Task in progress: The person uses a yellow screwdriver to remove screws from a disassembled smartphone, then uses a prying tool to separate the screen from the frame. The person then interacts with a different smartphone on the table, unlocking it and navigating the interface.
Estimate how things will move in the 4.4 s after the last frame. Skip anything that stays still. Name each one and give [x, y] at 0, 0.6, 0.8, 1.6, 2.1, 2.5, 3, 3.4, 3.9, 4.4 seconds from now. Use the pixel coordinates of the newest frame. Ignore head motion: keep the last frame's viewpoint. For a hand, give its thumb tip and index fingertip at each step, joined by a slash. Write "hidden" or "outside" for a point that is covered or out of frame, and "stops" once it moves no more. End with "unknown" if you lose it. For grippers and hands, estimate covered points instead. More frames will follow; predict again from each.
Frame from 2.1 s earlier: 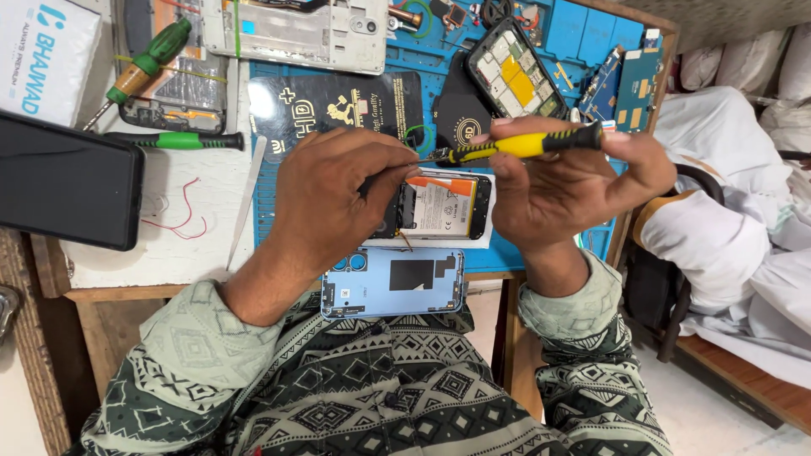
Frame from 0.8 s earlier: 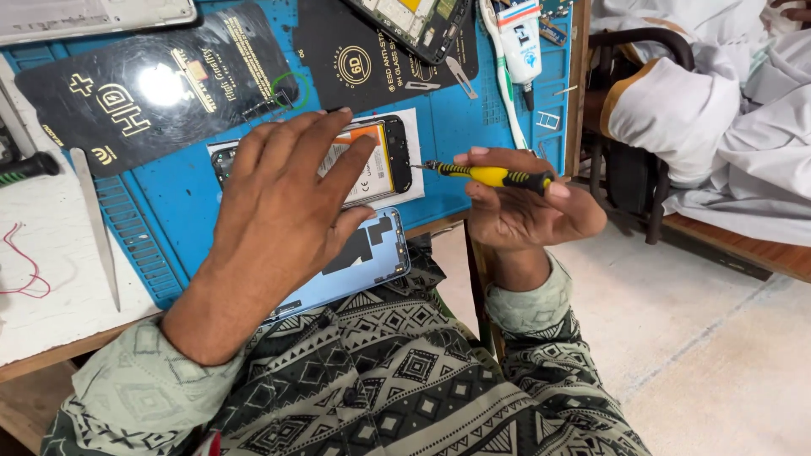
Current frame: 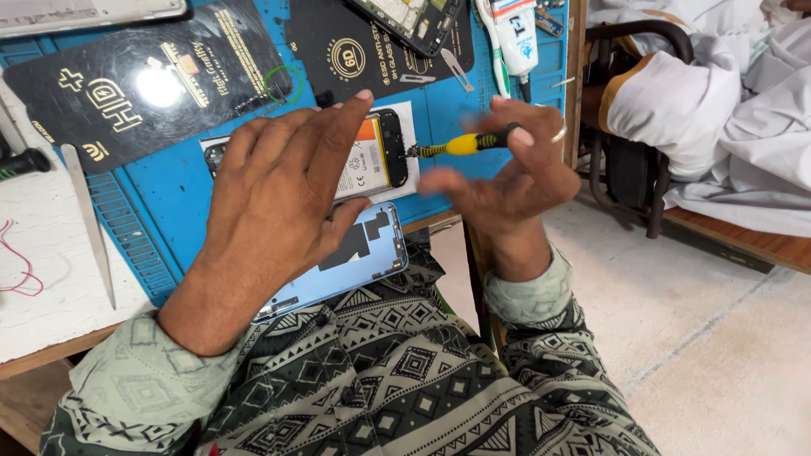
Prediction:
yellow and black screwdriver: [464, 144] [447, 162] [456, 150] [444, 162] [443, 167] [463, 149] [453, 27] [171, 33] [181, 22] [246, 18]
left hand: [364, 210]/[360, 95] [364, 207]/[363, 96] [365, 207]/[363, 97] [363, 207]/[356, 89] [361, 206]/[356, 92] [361, 209]/[355, 90] [356, 240]/[352, 200] [48, 167]/[36, 193] [142, 165]/[95, 129] [188, 146]/[176, 132]
right hand: [421, 185]/[521, 138] [434, 194]/[485, 151] [430, 200]/[502, 141] [429, 178]/[477, 142] [427, 195]/[478, 156] [426, 172]/[524, 134] [415, 52]/outside [177, 68]/outside [179, 60]/outside [236, 50]/outside

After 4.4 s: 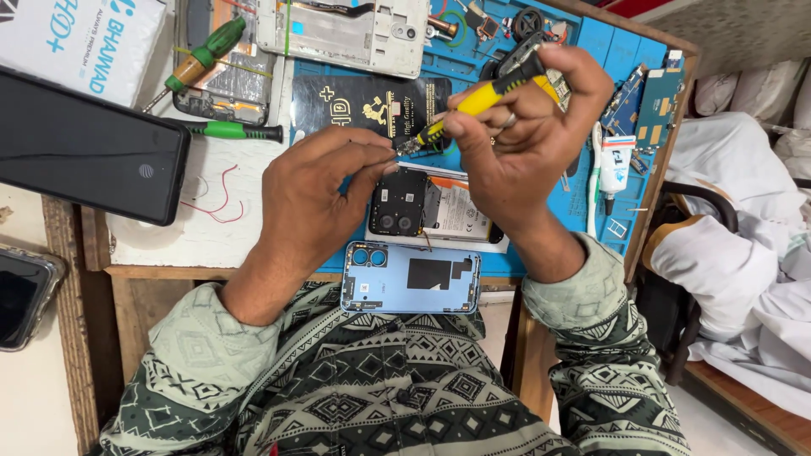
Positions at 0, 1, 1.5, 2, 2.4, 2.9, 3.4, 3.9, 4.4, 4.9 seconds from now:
yellow and black screwdriver: [479, 100] [471, 153] [468, 162] [485, 154] [499, 153] [529, 166] [579, 258] [564, 259] [556, 258] [561, 253]
left hand: [388, 162]/[387, 151] [394, 168]/[390, 157] [393, 165]/[389, 154] [397, 171]/[399, 161] [409, 176]/[412, 166] [405, 192]/[427, 148] [422, 219]/[446, 171] [446, 242]/[475, 179] [443, 247]/[479, 171] [445, 235]/[474, 168]
right hand: [456, 115]/[546, 58] [444, 174]/[531, 144] [443, 175]/[529, 158] [450, 170]/[555, 142] [474, 176]/[576, 138] [499, 183]/[600, 154] [567, 259]/[640, 282] [546, 263]/[618, 278] [535, 263]/[605, 279] [527, 267]/[612, 265]

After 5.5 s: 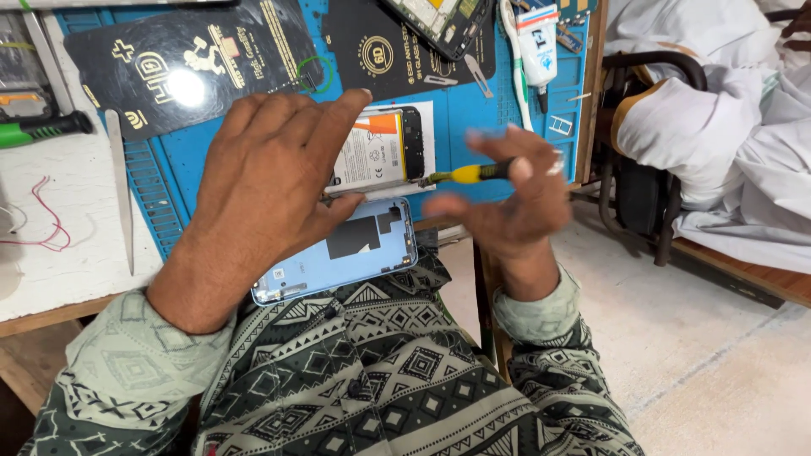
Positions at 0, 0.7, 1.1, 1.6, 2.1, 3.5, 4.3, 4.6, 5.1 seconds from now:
yellow and black screwdriver: [468, 174] [460, 187] [466, 192] [460, 202] [488, 187] [418, 7] [419, 47] [423, 59] [520, 179]
left hand: [355, 195]/[359, 92] [352, 196]/[354, 76] [353, 195]/[355, 80] [351, 199]/[354, 87] [311, 178]/[286, 102] [306, 102]/[292, 96] [306, 110]/[306, 103] [314, 111]/[314, 94] [388, 201]/[400, 115]
right hand: [435, 221]/[510, 173] [437, 221]/[492, 179] [446, 219]/[519, 185] [445, 216]/[512, 191] [486, 180]/[555, 200] [413, 17]/outside [417, 58]/[507, 8] [412, 83]/[521, 25] [514, 180]/[587, 191]

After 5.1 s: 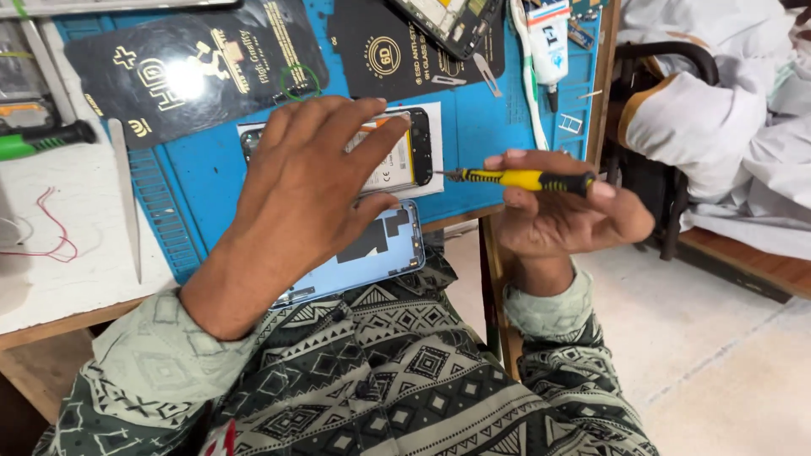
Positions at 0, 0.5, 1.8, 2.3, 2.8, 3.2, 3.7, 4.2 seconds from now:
yellow and black screwdriver: [522, 180] [504, 191] [483, 196] [483, 192] [485, 193] [484, 196] [491, 190] [575, 130]
left hand: [391, 204]/[401, 119] [392, 207]/[408, 105] [389, 194]/[386, 105] [386, 192]/[386, 103] [390, 190]/[387, 106] [389, 195]/[385, 103] [389, 197]/[383, 103] [391, 249]/[401, 174]
right hand: [516, 181]/[589, 191] [492, 195]/[559, 199] [463, 217]/[535, 185] [464, 213]/[533, 184] [460, 211]/[539, 186] [462, 219]/[533, 201] [463, 220]/[544, 191] [554, 126]/[665, 123]

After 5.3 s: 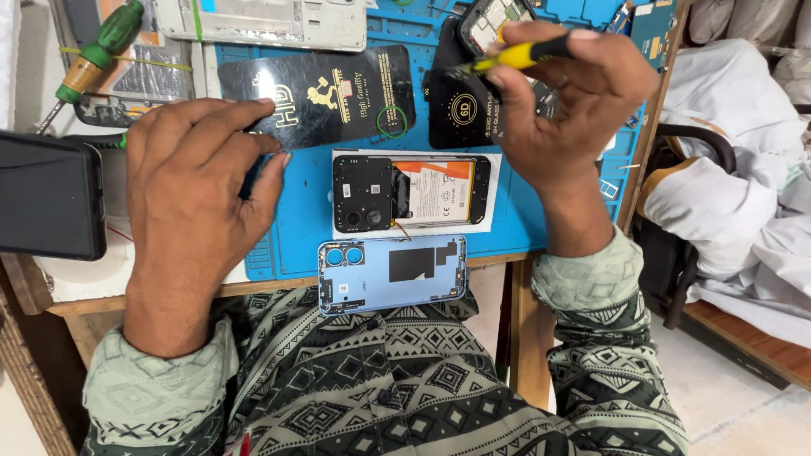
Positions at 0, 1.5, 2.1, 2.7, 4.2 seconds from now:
yellow and black screwdriver: [517, 56] [541, 43] [518, 25] [537, 91] [572, 165]
left hand: [282, 156]/[265, 149] [283, 161]/[268, 166] [205, 146]/[180, 124] [427, 176]/[417, 150] [434, 241]/[455, 152]
right hand: [497, 69]/[577, 44] [526, 51]/[603, 31] [510, 33]/[584, 7] [545, 92]/[604, 55] [547, 170]/[630, 168]

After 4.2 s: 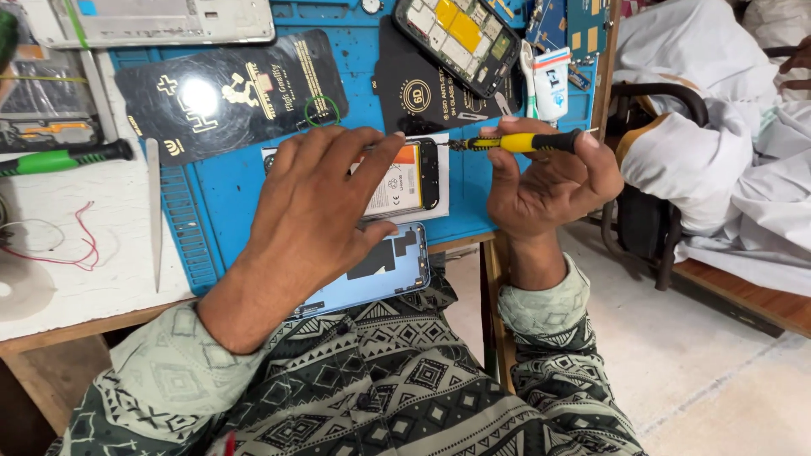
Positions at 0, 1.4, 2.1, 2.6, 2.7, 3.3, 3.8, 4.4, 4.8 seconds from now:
yellow and black screwdriver: [517, 142] [479, 149] [473, 144] [479, 136] [485, 136] [491, 110] [392, 123] [255, 141] [255, 141]
left hand: [389, 234]/[396, 140] [392, 223]/[394, 143] [390, 224]/[392, 140] [389, 222]/[391, 141] [389, 221]/[392, 140] [384, 228]/[389, 125] [298, 193]/[282, 161] [188, 201]/[136, 140] [110, 208]/[34, 147]
right hand: [495, 149]/[574, 139] [460, 170]/[535, 132] [464, 165]/[521, 127] [465, 165]/[530, 121] [458, 158]/[536, 123] [468, 115]/[497, 95] [264, 124]/[241, 77] outside outside

